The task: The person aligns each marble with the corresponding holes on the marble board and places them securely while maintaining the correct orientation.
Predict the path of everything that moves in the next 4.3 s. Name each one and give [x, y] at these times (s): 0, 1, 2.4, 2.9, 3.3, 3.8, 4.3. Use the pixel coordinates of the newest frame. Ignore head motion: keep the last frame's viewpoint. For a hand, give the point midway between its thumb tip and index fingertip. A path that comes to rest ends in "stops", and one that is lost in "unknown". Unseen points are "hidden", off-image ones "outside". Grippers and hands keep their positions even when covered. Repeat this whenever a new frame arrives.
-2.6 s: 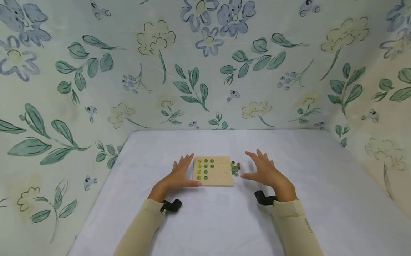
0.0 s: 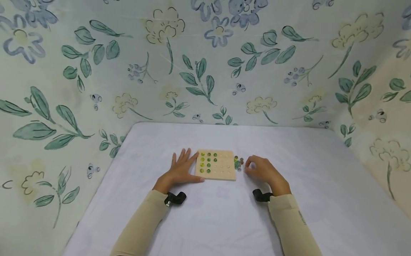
glass marble with orange-green swirl: [246, 169] [226, 168] [215, 165] stops
right hand: [249, 169] [229, 170] [218, 166] [217, 167] [217, 167] [218, 167] [228, 164]

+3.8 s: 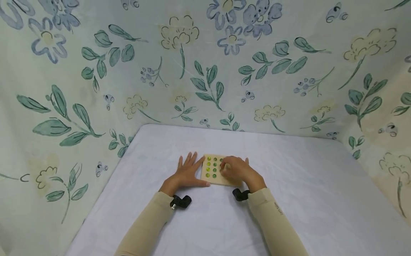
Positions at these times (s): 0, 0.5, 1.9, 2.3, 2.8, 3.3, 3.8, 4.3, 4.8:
right hand: [225, 172] [235, 169] [252, 173] [251, 175] stops

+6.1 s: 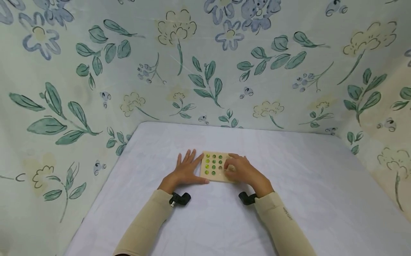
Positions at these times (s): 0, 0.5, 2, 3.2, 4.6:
right hand: [228, 173] [224, 174] [223, 175] [231, 169] [254, 161]

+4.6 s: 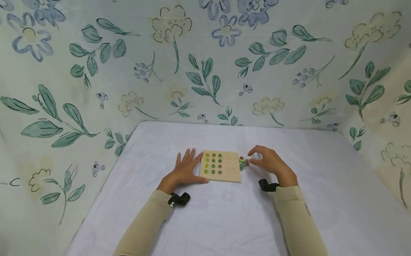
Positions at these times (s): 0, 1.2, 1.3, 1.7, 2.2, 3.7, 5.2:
dark red glass marble: [247, 161] [247, 161] [246, 161] [247, 161] [247, 162] [246, 161] [228, 154]
right hand: [253, 159] [252, 164] [252, 164] [251, 165] [251, 166] [250, 163] [231, 156]

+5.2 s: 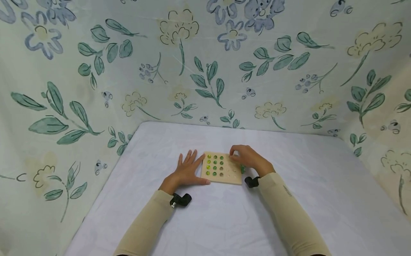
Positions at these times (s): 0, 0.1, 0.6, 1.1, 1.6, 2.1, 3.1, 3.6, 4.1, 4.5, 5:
right hand: [234, 158] [232, 158] [231, 158] [231, 158] [231, 159] [231, 159] [240, 156] [247, 158] [253, 161] stops

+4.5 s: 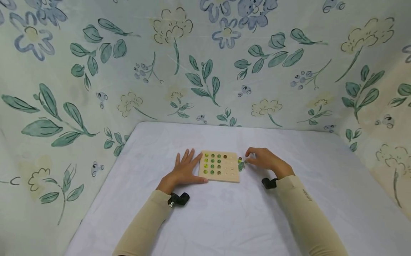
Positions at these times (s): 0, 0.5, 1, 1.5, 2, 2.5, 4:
dark gray glass marble: [246, 159] [245, 160] [246, 160] [246, 160] [246, 159] [242, 157] [232, 156]
right hand: [250, 160] [249, 162] [249, 162] [250, 162] [249, 162] [246, 159] [235, 157]

